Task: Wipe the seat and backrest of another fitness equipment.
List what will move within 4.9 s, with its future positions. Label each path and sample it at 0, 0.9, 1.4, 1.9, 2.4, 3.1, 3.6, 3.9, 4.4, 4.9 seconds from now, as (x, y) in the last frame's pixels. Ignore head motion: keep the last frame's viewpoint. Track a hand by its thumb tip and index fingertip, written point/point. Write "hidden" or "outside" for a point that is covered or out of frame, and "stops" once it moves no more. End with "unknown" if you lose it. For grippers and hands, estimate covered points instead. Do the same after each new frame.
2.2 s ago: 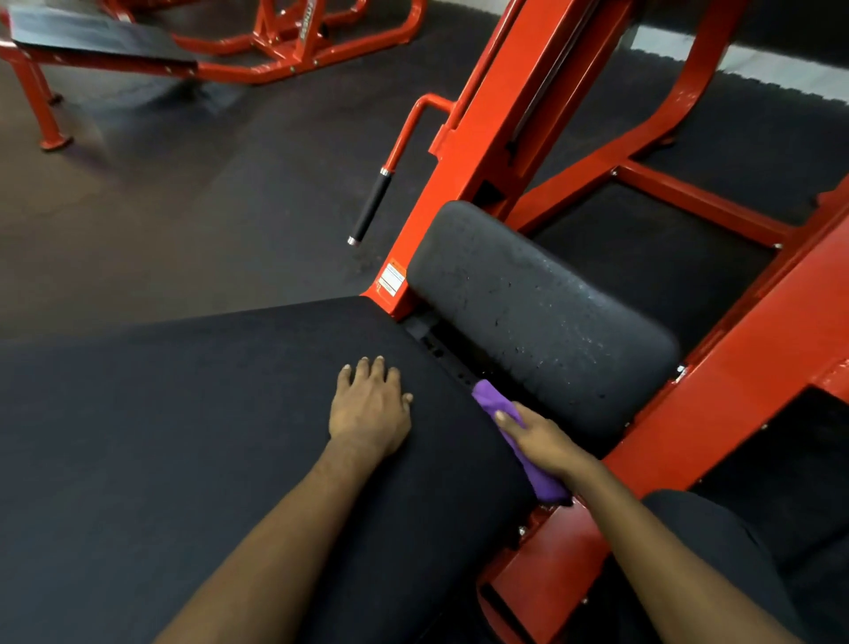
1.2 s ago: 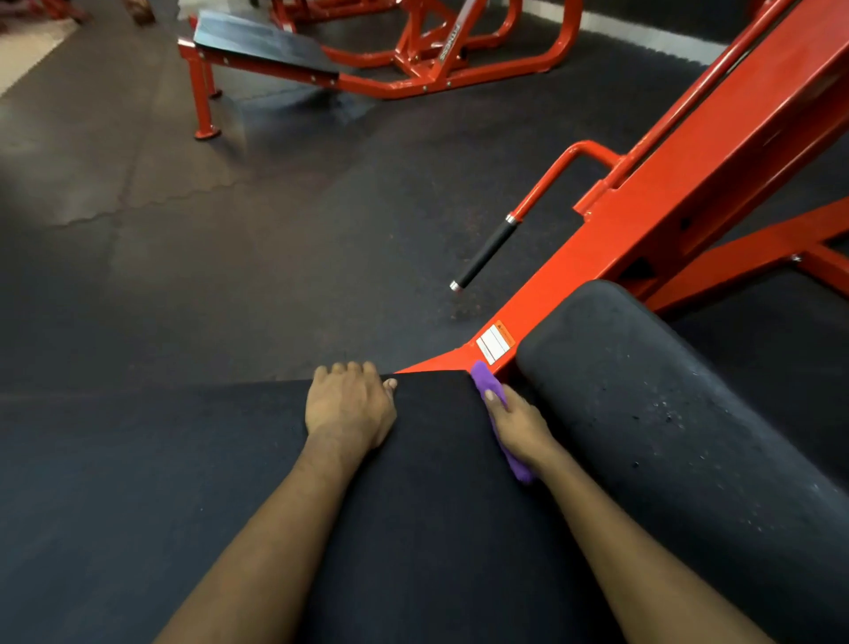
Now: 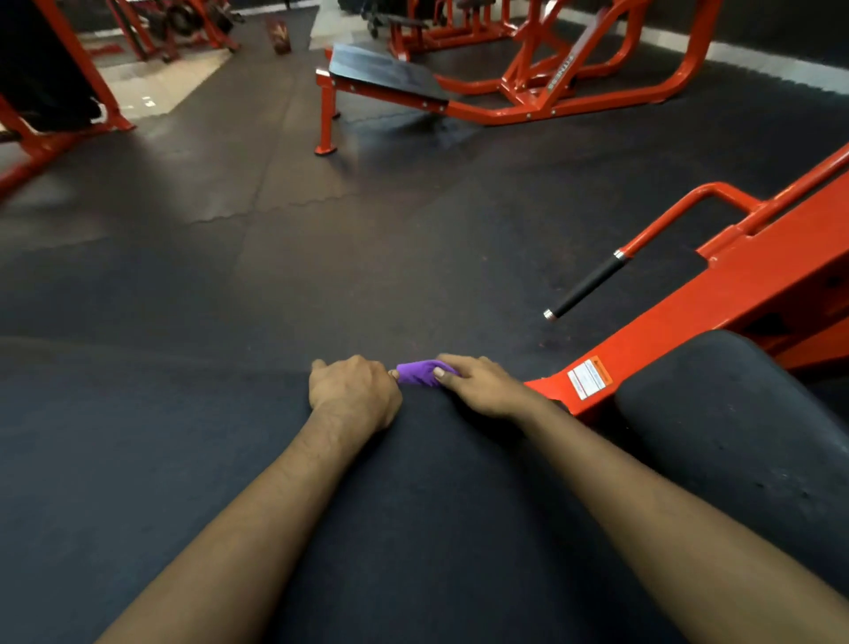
purple cleaning cloth: (424, 373) (300, 353) (266, 347) outside outside outside outside outside outside hidden
left hand: (388, 365)/(368, 381) (127, 356)/(110, 351) outside outside outside unknown
right hand: (443, 374)/(445, 385) (304, 351)/(314, 356) (267, 344)/(274, 342) outside outside outside outside outside unknown

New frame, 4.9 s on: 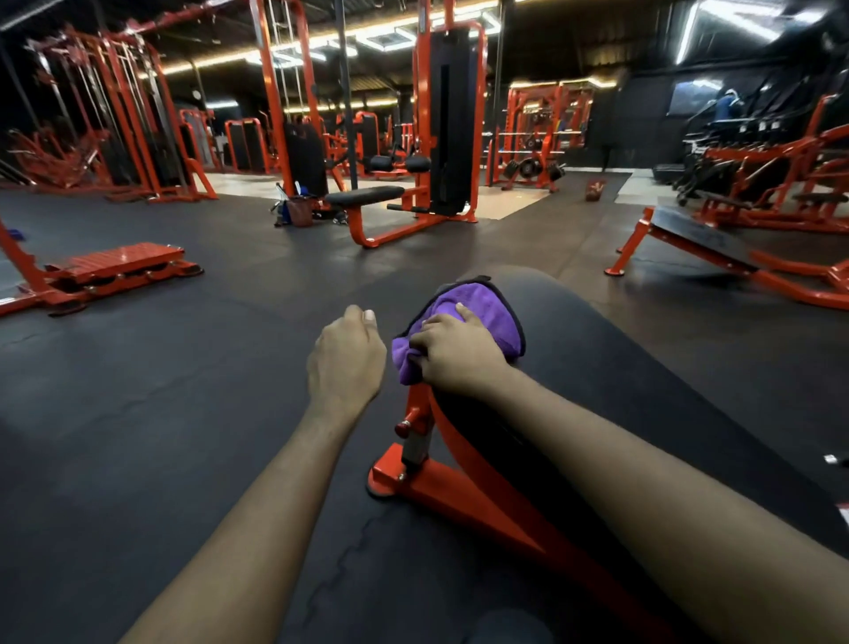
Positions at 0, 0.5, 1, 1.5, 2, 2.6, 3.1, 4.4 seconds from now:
purple cleaning cloth: (467, 319) (540, 429) (746, 500) outside outside outside outside outside
left hand: (366, 310)/(364, 334) (440, 317)/(434, 337) (617, 393)/(606, 404) outside outside outside outside outside
right hand: (417, 353)/(420, 359) (504, 494)/(499, 478) (806, 490)/(773, 507) outside outside outside outside outside

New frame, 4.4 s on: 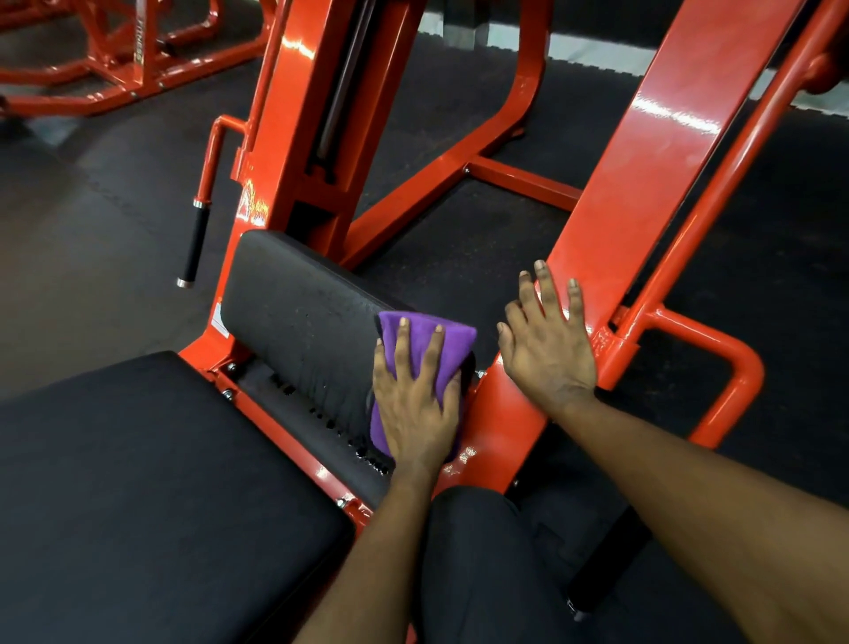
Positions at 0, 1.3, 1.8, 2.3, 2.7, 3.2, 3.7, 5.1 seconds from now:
purple cleaning cloth: (422, 372) (373, 402) (403, 412) (414, 400) (357, 394) (365, 412) (391, 391) (351, 330)
left hand: (454, 374)/(437, 330) (378, 368)/(353, 350) (426, 436)/(415, 388) (435, 421)/(425, 373) (354, 376)/(337, 352) (365, 397)/(346, 372) (399, 366)/(385, 342) (364, 311)/(355, 283)
right hand: (506, 321)/(521, 305) (506, 320)/(522, 307) (506, 322)/(521, 307) (506, 321)/(522, 307) (506, 321)/(521, 308) (505, 321)/(521, 307) (506, 321)/(523, 306) (422, 309)/(429, 327)

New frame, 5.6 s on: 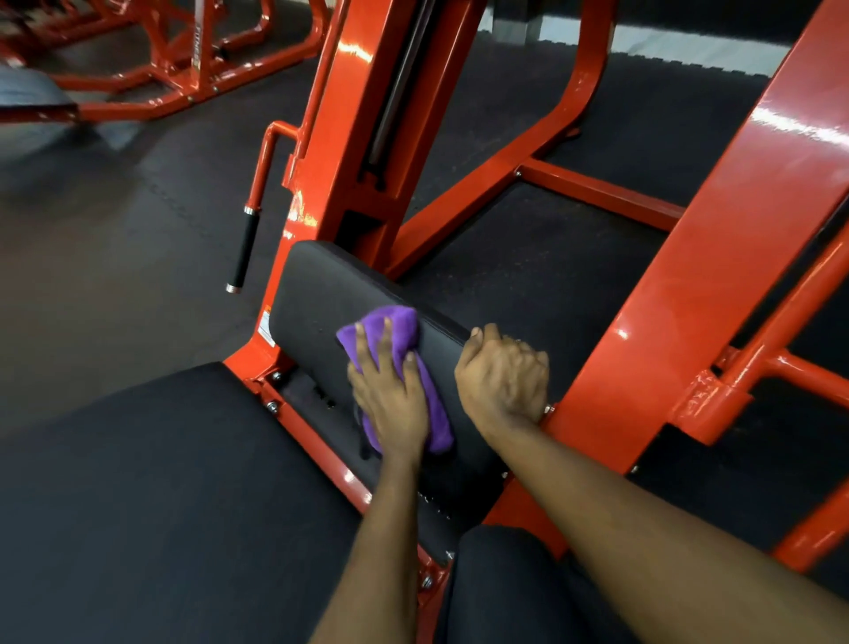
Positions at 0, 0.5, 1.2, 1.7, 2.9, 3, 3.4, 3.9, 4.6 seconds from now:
purple cleaning cloth: (394, 372) (341, 383) (332, 370) (365, 404) (308, 273) (297, 276) (319, 306) (294, 354) (328, 305)
left hand: (409, 354)/(386, 325) (336, 365)/(319, 356) (324, 345)/(303, 340) (370, 375)/(344, 358) (318, 250)/(310, 235) (302, 249)/(295, 236) (334, 288)/(327, 258) (283, 344)/(276, 342) (351, 298)/(338, 273)
right hand: (478, 339)/(483, 358) (437, 308)/(462, 339) (437, 310)/(463, 344) (439, 310)/(461, 344) (394, 275)/(420, 303) stops

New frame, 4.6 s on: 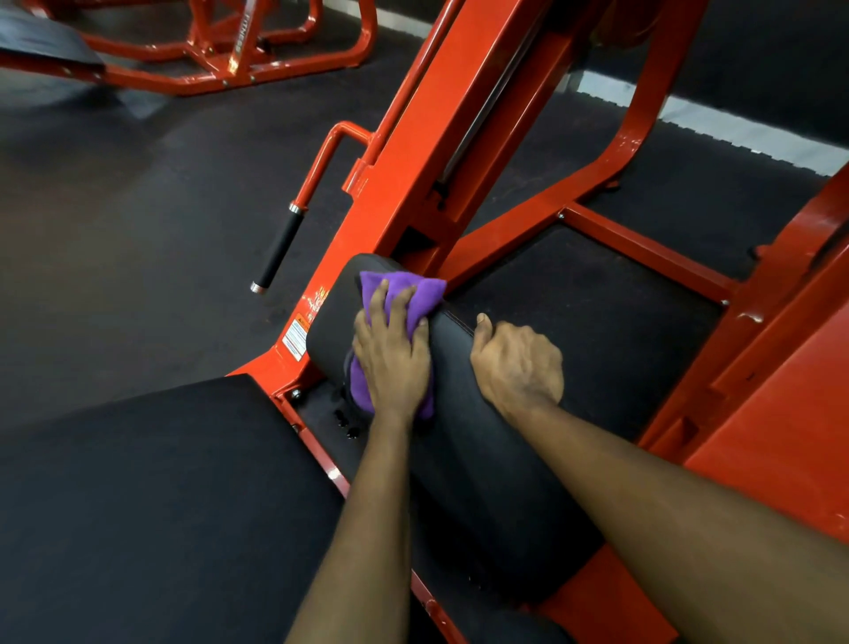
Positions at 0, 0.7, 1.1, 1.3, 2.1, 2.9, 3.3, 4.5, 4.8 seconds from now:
purple cleaning cloth: (394, 332) (335, 320) (360, 371) (383, 312) (347, 381) (384, 402) (490, 398) (590, 454) (481, 358)
left hand: (422, 328)/(409, 297) (327, 303)/(317, 297) (388, 347)/(370, 316) (404, 296)/(398, 266) (352, 365)/(327, 348) (405, 390)/(376, 364) (518, 407)/(523, 359) (648, 459)/(618, 446) (525, 335)/(500, 334)
right hand: (483, 313)/(500, 352) (488, 316)/(501, 362) (489, 317)/(500, 363) (488, 316)/(500, 362) (488, 318)/(498, 363) (492, 315)/(498, 341) (709, 406)/(719, 390) (743, 408)/(749, 378) (740, 409)/(744, 379)

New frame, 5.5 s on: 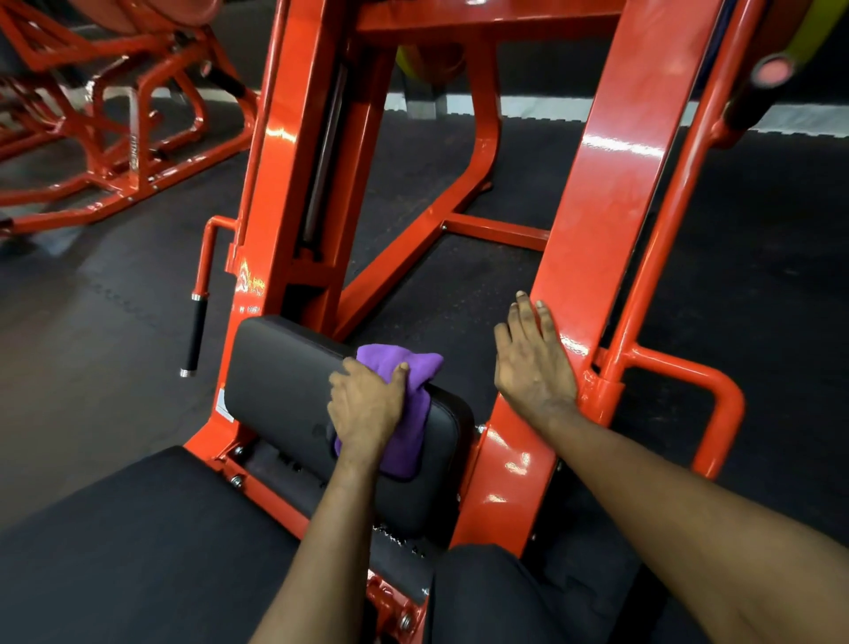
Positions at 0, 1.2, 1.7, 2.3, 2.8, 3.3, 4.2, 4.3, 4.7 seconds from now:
purple cleaning cloth: (395, 398) (349, 383) (287, 344) (296, 355) (243, 328) (238, 331) (223, 369) (214, 369) (220, 358)
left hand: (398, 367)/(355, 375) (416, 373)/(404, 368) (326, 326)/(319, 335) (338, 342)/(333, 345) (275, 305)/(269, 313) (256, 303)/(257, 309) (220, 359)/(213, 362) (222, 334)/(214, 337) (225, 358)/(221, 358)
right hand: (511, 347)/(514, 328) (512, 350)/(517, 333) (382, 349)/(396, 372) (379, 351)/(389, 356) (355, 340)/(365, 371) stops

